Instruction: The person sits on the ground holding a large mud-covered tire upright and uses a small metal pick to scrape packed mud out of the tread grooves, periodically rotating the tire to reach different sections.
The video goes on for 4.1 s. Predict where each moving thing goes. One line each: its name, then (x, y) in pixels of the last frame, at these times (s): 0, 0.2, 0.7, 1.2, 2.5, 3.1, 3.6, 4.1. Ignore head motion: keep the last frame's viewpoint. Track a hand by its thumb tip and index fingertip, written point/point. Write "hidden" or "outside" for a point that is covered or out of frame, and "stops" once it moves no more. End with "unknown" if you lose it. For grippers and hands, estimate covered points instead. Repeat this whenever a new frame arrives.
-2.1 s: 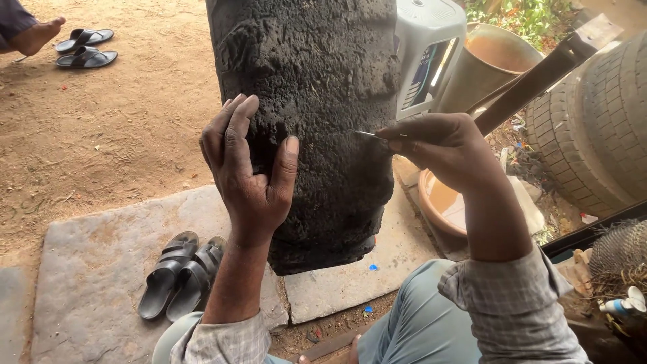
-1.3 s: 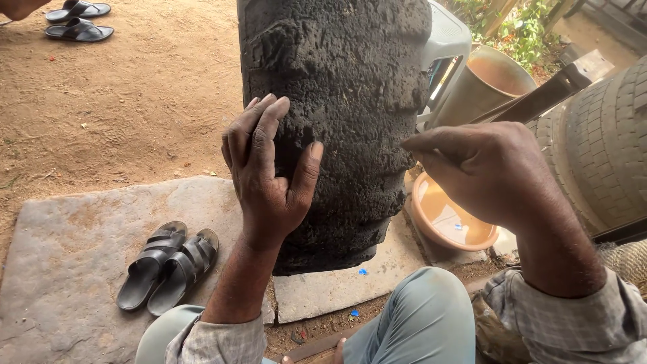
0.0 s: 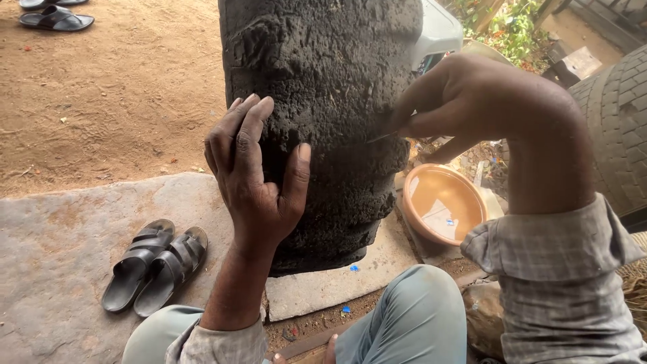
thin metal pick: (386, 136) (390, 134) (400, 99) hidden (428, 143) (408, 161) (390, 173) (364, 182)
left hand: (304, 147)/(266, 102) (308, 149)/(271, 108) (307, 147)/(271, 106) (310, 141)/(277, 100) (311, 92)/(278, 48) (288, 24)/(265, 1) (258, 9)/(256, 35) unknown
right hand: (404, 130)/(393, 124) (412, 129)/(398, 126) (408, 116)/(386, 121) (396, 111)/(399, 101) (437, 162)/(435, 152) (411, 177)/(410, 166) (394, 189)/(391, 176) (375, 199)/(371, 187)

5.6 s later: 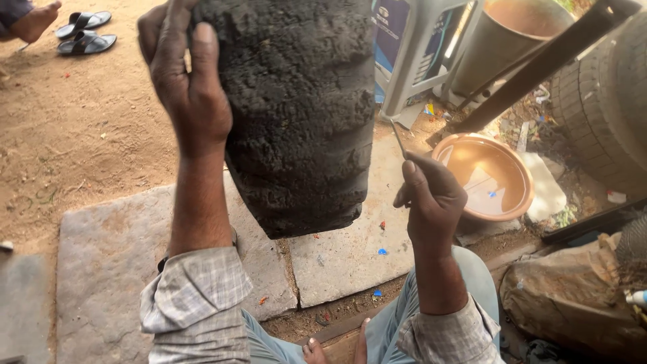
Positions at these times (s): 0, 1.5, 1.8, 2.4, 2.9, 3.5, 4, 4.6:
large worn black tire: (293, 111) (298, 113) (303, 120) (327, 141) (313, 139) (342, 173) (339, 179) (323, 197)
thin metal pick: (402, 149) (414, 145) (406, 163) hidden hidden hidden hidden (455, 136)
left hand: (205, 29)/outside (211, 56)/(197, 12) (189, 130)/(195, 108) (259, 227)/(270, 215) (264, 234)/(273, 227) (270, 231)/(283, 220) (240, 231)/(260, 211) (311, 317)/(202, 252)
right hand: (408, 168)/(407, 157) (415, 161)/(416, 149) (399, 180)/(393, 170) (394, 173)/(390, 157) (441, 159)/(430, 145) (426, 165)/(410, 157) (429, 166)/(411, 163) (438, 172)/(439, 151)

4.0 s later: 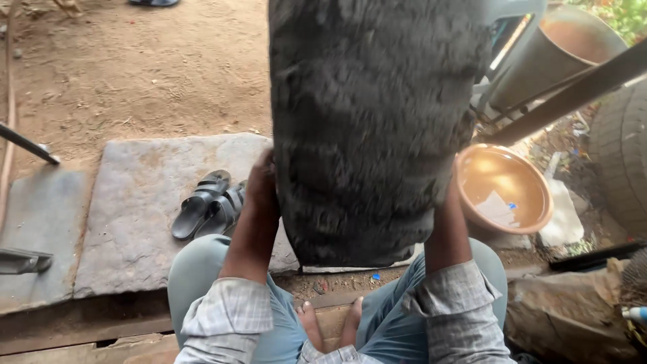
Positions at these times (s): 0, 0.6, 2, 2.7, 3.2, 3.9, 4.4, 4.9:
large worn black tire: (372, 129) (367, 109) (354, 65) (352, 69) (352, 74) (344, 105) (344, 78) (349, 48)
thin metal pick: hidden (482, 107) (455, 108) (441, 108) (443, 112) (426, 111) (459, 58) (462, 64)
left hand: (280, 152)/(298, 143) (340, 193)/(271, 121) (335, 97)/(296, 48) (304, 28)/(304, 14) (302, 26)/(300, 11) (297, 29)/(297, 21) (290, 34)/(282, 15) (335, 108)/(278, 55)
right hand: (451, 146)/(435, 142) (460, 137)/(465, 120) (459, 135)/(460, 123) (446, 132)/(448, 118) (450, 135)/(450, 124) (442, 129)/(444, 121) (465, 82)/(471, 60) (473, 98)/(477, 83)

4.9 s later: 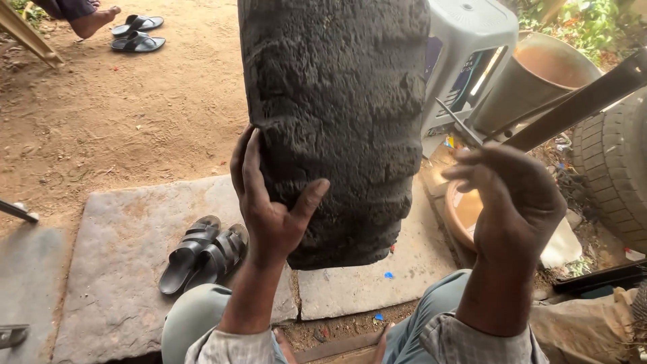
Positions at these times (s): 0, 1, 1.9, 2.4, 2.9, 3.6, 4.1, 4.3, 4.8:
thin metal pick: (467, 131) (404, 170) (370, 153) (363, 160) (345, 162) (350, 158) (375, 150) (414, 134) (416, 143)
left hand: (326, 186)/(255, 134) (328, 187)/(252, 131) (330, 187)/(254, 133) (331, 188)/(254, 134) (331, 191)/(254, 136) (336, 194)/(260, 140) (332, 192)/(255, 138) (331, 190)/(256, 135) (328, 166)/(265, 118)
right hand: (484, 168)/(487, 154) (434, 190)/(429, 178) (387, 186)/(383, 168) (388, 190)/(382, 171) (366, 198)/(360, 176) (374, 191)/(368, 173) (397, 182)/(393, 165) (430, 172)/(425, 155) (444, 171)/(438, 158)

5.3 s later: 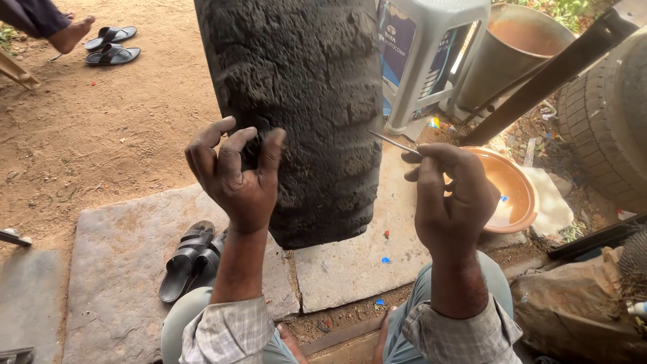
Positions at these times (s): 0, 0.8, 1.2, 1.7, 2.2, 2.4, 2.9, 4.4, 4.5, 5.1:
large worn black tire: (301, 116) (302, 98) (300, 101) (304, 99) (299, 106) (298, 109) (299, 114) (302, 131) (298, 131) (299, 124)
thin metal pick: (406, 149) (405, 130) (395, 129) (398, 139) (397, 145) (411, 141) (363, 146) (412, 143) (415, 143) (413, 138)
left hand: (284, 134)/(253, 134) (257, 90)/(250, 101) (256, 90)/(251, 104) (258, 96)/(254, 107) (258, 109)/(251, 119) (258, 114)/(252, 124) (259, 120)/(251, 128) (251, 111)/(246, 113) (247, 105)/(243, 112) (245, 96)/(242, 105)
right hand: (431, 159)/(427, 150) (422, 140)/(421, 131) (411, 139)/(410, 132) (413, 147)/(411, 138) (405, 152)/(400, 140) (421, 149)/(419, 134) (374, 162)/(375, 147) (424, 146)/(419, 138) (428, 142)/(422, 133) (422, 133)/(419, 129)

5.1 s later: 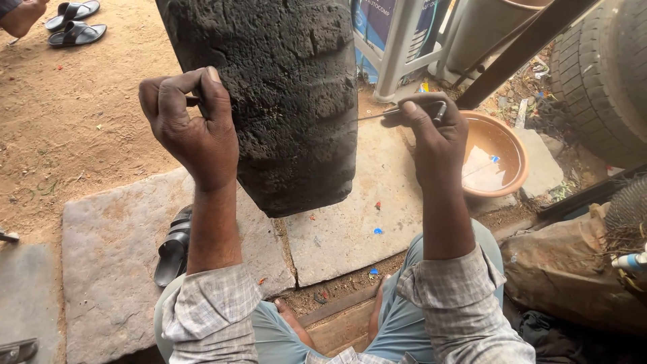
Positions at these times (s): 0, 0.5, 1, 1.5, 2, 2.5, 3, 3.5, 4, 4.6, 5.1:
large worn black tire: (275, 101) (278, 101) (293, 108) (301, 108) (306, 125) (325, 133) (317, 148) (315, 134) (303, 124) (297, 118) (292, 118)
thin metal pick: (399, 111) (425, 119) hidden hidden hidden hidden (444, 114) (448, 91) (454, 62) (398, 115) (373, 111)
left hand: (210, 72)/(209, 82) (221, 82)/(217, 89) (207, 157)/(222, 150) (228, 171)/(248, 156) (243, 207)/(262, 193) (234, 196)/(258, 177) (264, 257)/(198, 198) (258, 224)/(205, 176) (252, 163)/(202, 121) stops
right hand: (409, 105)/(406, 101) (441, 99)/(425, 102) (372, 128)/(365, 123) (365, 143)/(358, 143) (388, 147)/(384, 134) (401, 139)/(394, 131) (430, 122)/(418, 108) (424, 84)/(413, 69) (463, 66)/(448, 73) (421, 120)/(405, 112) (400, 127)/(389, 117)

